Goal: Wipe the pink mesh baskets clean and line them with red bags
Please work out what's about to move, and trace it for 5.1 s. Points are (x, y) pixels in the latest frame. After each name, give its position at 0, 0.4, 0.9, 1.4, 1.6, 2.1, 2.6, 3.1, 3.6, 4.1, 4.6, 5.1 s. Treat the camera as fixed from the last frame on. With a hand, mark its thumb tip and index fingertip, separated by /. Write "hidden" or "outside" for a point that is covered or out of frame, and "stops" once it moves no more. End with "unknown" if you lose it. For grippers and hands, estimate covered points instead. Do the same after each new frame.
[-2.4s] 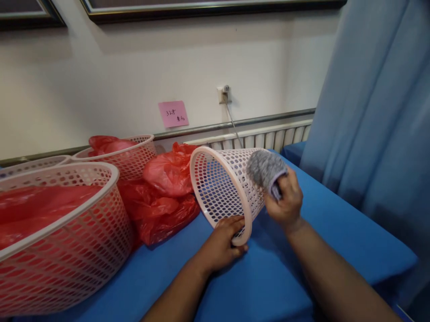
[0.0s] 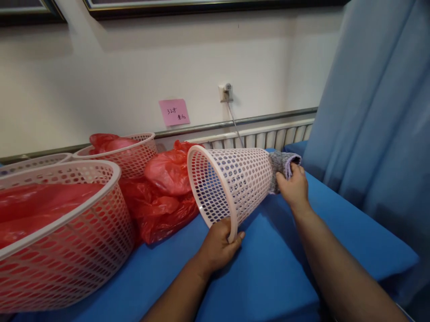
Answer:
small pink mesh wastebasket: (230, 186) (235, 183) (235, 182) (242, 179) (241, 176) (242, 180) (232, 178) (236, 177) stops
gray speckled cleaning cloth: (283, 167) (255, 180) (278, 163) (233, 216) (232, 207) (217, 224) (273, 170) (277, 168) (252, 180) (247, 187) (292, 170) (239, 205)
left hand: (245, 233)/(251, 222) (244, 233)/(256, 219) (243, 232)/(256, 225) (230, 228)/(235, 217) (220, 219)/(226, 205) (222, 216)/(222, 217) (220, 223)/(230, 208) (222, 226)/(233, 210) (223, 227)/(234, 210) (225, 229)/(237, 212) (226, 232)/(239, 207) (227, 223)/(228, 208)
right hand: (278, 174)/(281, 163) (261, 200)/(257, 183) (274, 179)/(278, 162) (249, 232)/(237, 222) (236, 229)/(229, 212) (228, 235)/(215, 229) (271, 182)/(274, 167) (270, 182)/(272, 167) (258, 196)/(255, 181) (251, 205)/(247, 186) (284, 173)/(289, 164) (248, 218)/(237, 202)

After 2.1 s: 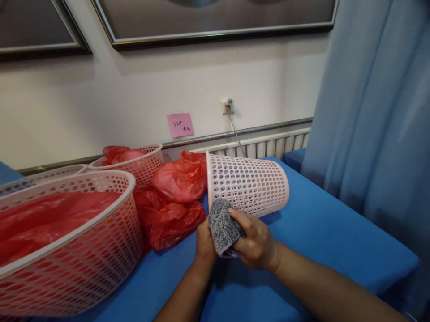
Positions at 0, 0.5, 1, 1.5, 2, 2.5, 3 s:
small pink mesh wastebasket: (246, 186) (236, 185) (240, 184) stops
gray speckled cleaning cloth: (224, 227) (274, 177) (278, 175) (255, 186) (251, 192) (292, 176) (244, 209)
left hand: (228, 221)/(228, 222) (226, 228)/(235, 214) (228, 231)/(238, 216) (229, 232)/(239, 216) (231, 235)/(242, 217) (232, 237)/(244, 213) (234, 227)/(233, 213)
right hand: (235, 238)/(223, 232) (273, 188)/(276, 174) (273, 188)/(274, 174) (262, 201)/(259, 187) (255, 209)/(250, 192) (285, 179)/(289, 171) (253, 222)/(242, 207)

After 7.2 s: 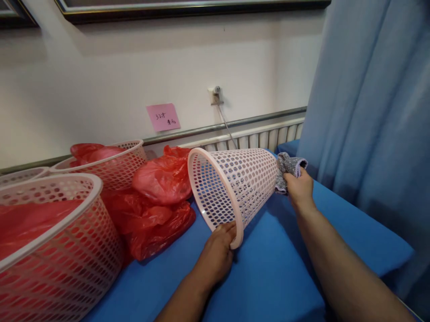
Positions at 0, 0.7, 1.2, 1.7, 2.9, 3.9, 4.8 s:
small pink mesh wastebasket: (233, 189) (229, 190) (224, 188) stops
gray speckled cleaning cloth: (289, 170) (256, 182) (247, 200) (280, 171) (274, 174) (255, 191) (255, 194)
left hand: (228, 248)/(248, 226) (228, 234)/(231, 223) (232, 244)/(243, 233) (233, 248)/(246, 230) (241, 238)/(245, 216) (243, 242)/(254, 224) (232, 252)/(238, 212)
right hand: (284, 173)/(284, 164) (261, 199)/(257, 181) (250, 220)/(244, 199) (277, 176)/(277, 167) (272, 180)/(272, 167) (260, 209)/(257, 187) (258, 216)/(251, 198)

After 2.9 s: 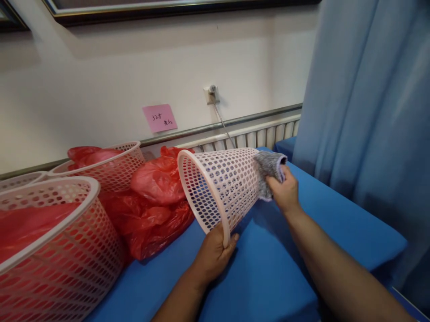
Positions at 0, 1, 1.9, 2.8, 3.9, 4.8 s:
small pink mesh wastebasket: (222, 188) (222, 188) (220, 189) (231, 185) (227, 186) (224, 182)
gray speckled cleaning cloth: (269, 172) (250, 189) (249, 192) (286, 165) (265, 170) (238, 201)
left hand: (238, 235)/(242, 213) (240, 239)/(251, 222) (229, 249)/(235, 210) (226, 245)/(240, 215) (234, 233)/(249, 219) (237, 242)/(236, 218)
right hand: (268, 178)/(268, 165) (255, 207)/(252, 185) (253, 213)/(245, 196) (283, 170)/(284, 161) (264, 183)/(266, 167) (245, 223)/(236, 201)

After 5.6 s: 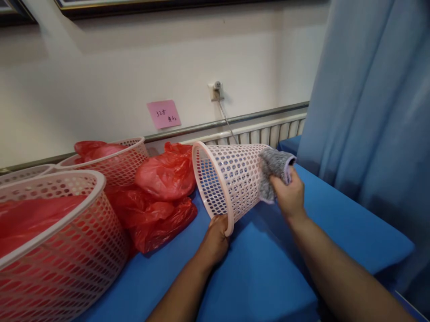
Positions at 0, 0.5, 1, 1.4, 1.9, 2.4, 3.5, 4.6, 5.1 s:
small pink mesh wastebasket: (232, 182) (240, 176) (230, 182) (235, 176) (227, 186) (232, 179) (229, 182) (231, 185) (234, 178)
gray speckled cleaning cloth: (275, 171) (237, 204) (283, 168) (245, 196) (275, 167) (239, 203) (285, 168) (289, 170) (246, 197)
left hand: (237, 226)/(246, 219) (230, 223)/(232, 222) (233, 226)/(240, 214) (237, 227)/(248, 219) (241, 239)/(247, 221) (232, 228)/(236, 220) (231, 235)/(248, 215) (231, 231)/(238, 218) (235, 232)/(248, 217)
right hand: (272, 177)/(275, 164) (246, 219)/(237, 199) (279, 170)/(282, 162) (252, 212)/(245, 191) (274, 178)/(276, 164) (251, 212)/(241, 193) (279, 168)/(280, 160) (289, 166)/(288, 161) (251, 216)/(244, 193)

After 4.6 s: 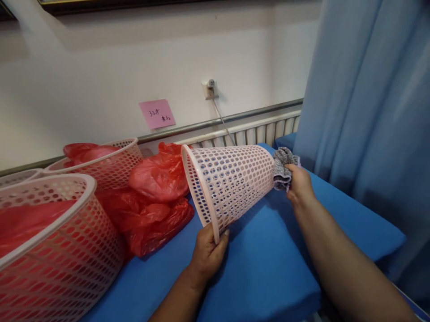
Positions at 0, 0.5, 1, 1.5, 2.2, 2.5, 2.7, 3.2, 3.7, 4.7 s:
small pink mesh wastebasket: (227, 184) (230, 177) (228, 181) (232, 176) (227, 181) (235, 176) (235, 176) (226, 182) (229, 177) (232, 176)
gray speckled cleaning cloth: (285, 168) (242, 196) (283, 165) (237, 208) (277, 165) (232, 207) (228, 213) (280, 165) (232, 206) (237, 207)
left hand: (229, 231)/(235, 218) (233, 231)/(245, 217) (235, 228)/(248, 211) (238, 232)/(239, 223) (232, 227)/(238, 213) (238, 231)/(240, 227) (226, 227)/(228, 219) (231, 227)/(236, 215) (234, 229)/(234, 224) (238, 232)/(241, 222)
right hand: (285, 164)/(284, 159) (247, 215)/(240, 193) (281, 166)/(282, 159) (244, 225)/(232, 208) (274, 170)/(276, 160) (242, 229)/(229, 210) (242, 224)/(229, 206) (278, 167)/(279, 159) (241, 226)/(230, 208) (244, 226)/(235, 203)

